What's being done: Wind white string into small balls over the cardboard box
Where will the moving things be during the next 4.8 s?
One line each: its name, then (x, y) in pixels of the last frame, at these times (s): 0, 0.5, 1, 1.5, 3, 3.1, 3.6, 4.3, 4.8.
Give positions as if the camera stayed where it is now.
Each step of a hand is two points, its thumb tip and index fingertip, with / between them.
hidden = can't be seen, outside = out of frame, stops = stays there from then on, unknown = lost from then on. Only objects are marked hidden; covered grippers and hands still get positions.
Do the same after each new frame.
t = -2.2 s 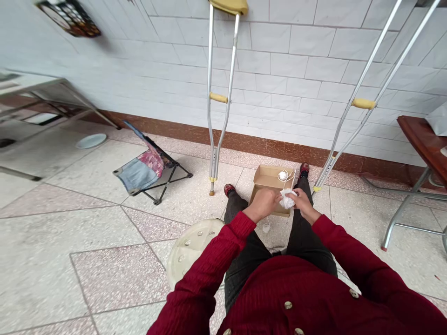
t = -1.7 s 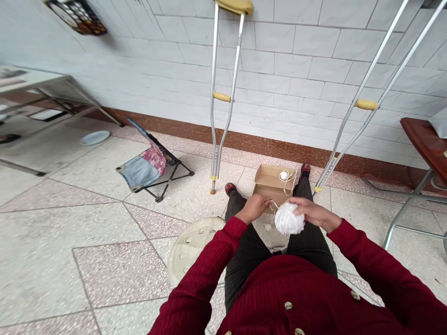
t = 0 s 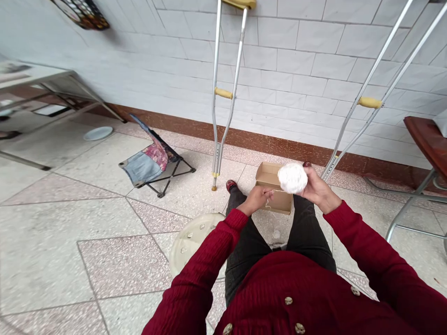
large white string ball: (293, 178) (293, 195) (287, 171) (289, 202) (288, 189) (285, 181) (288, 207) (288, 172) (286, 213)
left hand: (274, 191)/(273, 200) (274, 186)/(271, 192) (286, 199)/(283, 209) (272, 179)/(269, 185) (281, 189)/(278, 199) (285, 196)/(282, 206) (268, 184)/(266, 192) (282, 202)/(280, 214) (277, 184)/(274, 190)
right hand: (298, 172)/(290, 170) (290, 194)/(292, 185) (294, 163)/(291, 165) (289, 199)/(287, 195) (286, 185)/(290, 181) (288, 177)/(290, 176) (293, 202)/(287, 194) (295, 167)/(293, 168) (287, 207)/(286, 200)

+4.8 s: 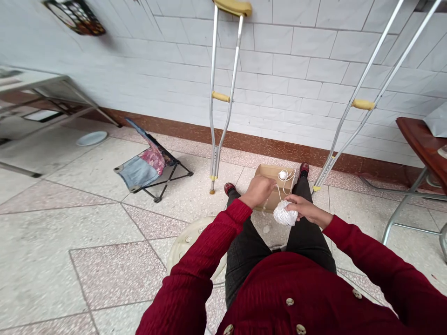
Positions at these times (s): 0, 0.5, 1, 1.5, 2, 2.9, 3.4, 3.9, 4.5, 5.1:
large white string ball: (285, 213) (290, 172) (290, 211) (283, 181) (280, 153) (283, 181) (284, 181) (286, 212) (283, 178) (283, 175)
left hand: (276, 185)/(272, 191) (282, 201)/(282, 212) (273, 186)/(272, 192) (277, 187)/(275, 198) (277, 188)/(277, 201) (280, 194)/(277, 203) (283, 202)/(283, 206) (269, 179)/(268, 185) (283, 189)/(280, 198) (282, 189)/(282, 196)
right hand: (285, 207)/(284, 200) (297, 166)/(290, 165) (291, 204)/(286, 200) (283, 177)/(287, 172) (287, 145)/(284, 147) (281, 182)/(286, 172) (290, 173)/(286, 173) (291, 203)/(287, 200) (289, 171)/(286, 173) (285, 175)/(284, 168)

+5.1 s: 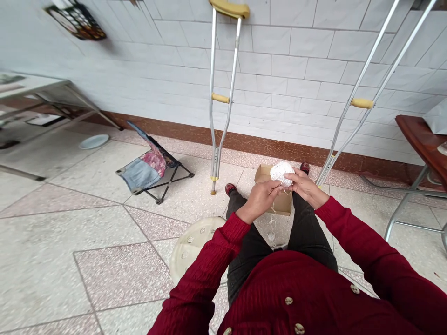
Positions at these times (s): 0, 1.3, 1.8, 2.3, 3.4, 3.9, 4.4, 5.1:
large white string ball: (282, 174) (288, 172) (282, 173) (287, 213) (286, 168) (286, 204) (287, 177) (286, 163)
left hand: (282, 188)/(282, 194) (281, 189)/(279, 200) (282, 197)/(280, 207) (270, 186)/(270, 191) (274, 197)/(273, 207) (267, 177)/(266, 183) (284, 193)/(284, 202) (280, 189)/(284, 189)
right hand: (284, 174)/(283, 167) (286, 171)/(291, 167) (290, 162)/(283, 163) (285, 206)/(283, 202) (294, 158)/(284, 161) (284, 197)/(284, 195) (286, 172)/(287, 170) (287, 156)/(287, 152)

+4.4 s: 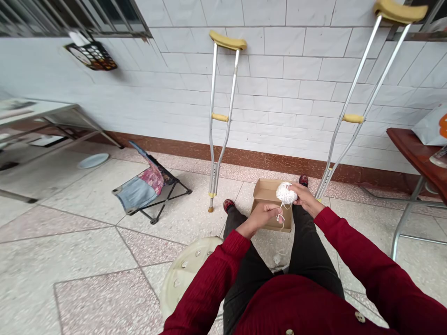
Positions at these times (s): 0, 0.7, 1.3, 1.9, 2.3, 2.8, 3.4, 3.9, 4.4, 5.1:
large white string ball: (286, 194) (284, 180) (295, 160) (289, 155) (293, 157) (286, 166) (299, 153) (291, 160) (294, 161) (295, 163)
left hand: (282, 211)/(283, 221) (279, 208)/(283, 208) (268, 208)/(272, 204) (292, 191)/(296, 192) (276, 213)/(278, 218) (281, 189)/(285, 198) (274, 232)/(273, 244) (284, 181)/(284, 176) (286, 197)/(291, 206) (272, 217)/(273, 225)
right hand: (285, 189)/(285, 187) (285, 173)/(285, 169) (297, 154)/(297, 150) (293, 148)/(292, 144) (297, 150)/(297, 147) (285, 164)/(287, 156) (298, 152)/(302, 143) (287, 160)/(291, 149) (292, 160)/(296, 151) (291, 163)/(295, 152)

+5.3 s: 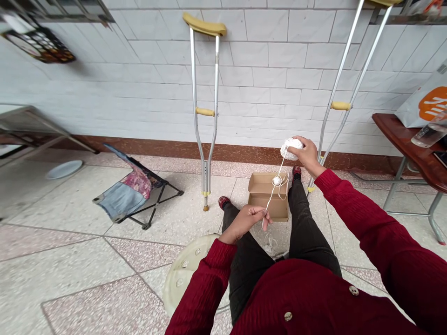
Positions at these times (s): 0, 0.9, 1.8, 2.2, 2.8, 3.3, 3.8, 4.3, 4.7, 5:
large white string ball: (291, 149) (284, 158) (283, 162) (286, 146) (275, 152) (279, 151) (280, 164) (275, 174) (281, 211) (280, 183)
left hand: (268, 212)/(269, 223) (283, 185)/(287, 193) (266, 213)/(270, 221) (262, 213)/(264, 210) (272, 176)/(271, 175) (277, 190)/(279, 191) (282, 207)/(285, 209) (280, 209)/(279, 215) (266, 181)/(266, 186) (274, 182)/(272, 191)
right hand: (288, 149)/(292, 139) (280, 163)/(282, 149) (281, 165)/(281, 152) (283, 149)/(284, 133) (273, 158)/(273, 141) (275, 156)/(277, 142) (279, 162)/(279, 152) (278, 169)/(272, 165) (282, 205)/(278, 201) (278, 180)/(284, 176)

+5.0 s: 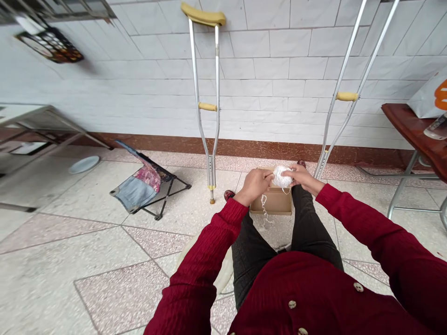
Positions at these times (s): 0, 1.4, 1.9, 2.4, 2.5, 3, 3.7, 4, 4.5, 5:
large white string ball: (281, 177) (290, 171) (281, 147) (263, 94) (262, 83) (275, 138) (282, 160) (285, 159) (292, 150) (319, 93)
left hand: (275, 176)/(273, 185) (257, 159)/(259, 165) (266, 156)/(267, 165) (265, 159)/(271, 165) (267, 163)/(272, 168) (280, 196)/(281, 202) (261, 182)/(265, 176) (283, 174)/(285, 178) (284, 190)/(288, 201) (258, 174)/(259, 180)
right hand: (279, 174)/(285, 170) (295, 161)/(285, 162) (279, 151)/(286, 137) (274, 80)/(276, 87) (276, 66)/(274, 76) (285, 123)/(274, 129) (288, 155)/(284, 152) (290, 156)/(287, 149) (298, 149)/(293, 144) (329, 92)/(323, 82)

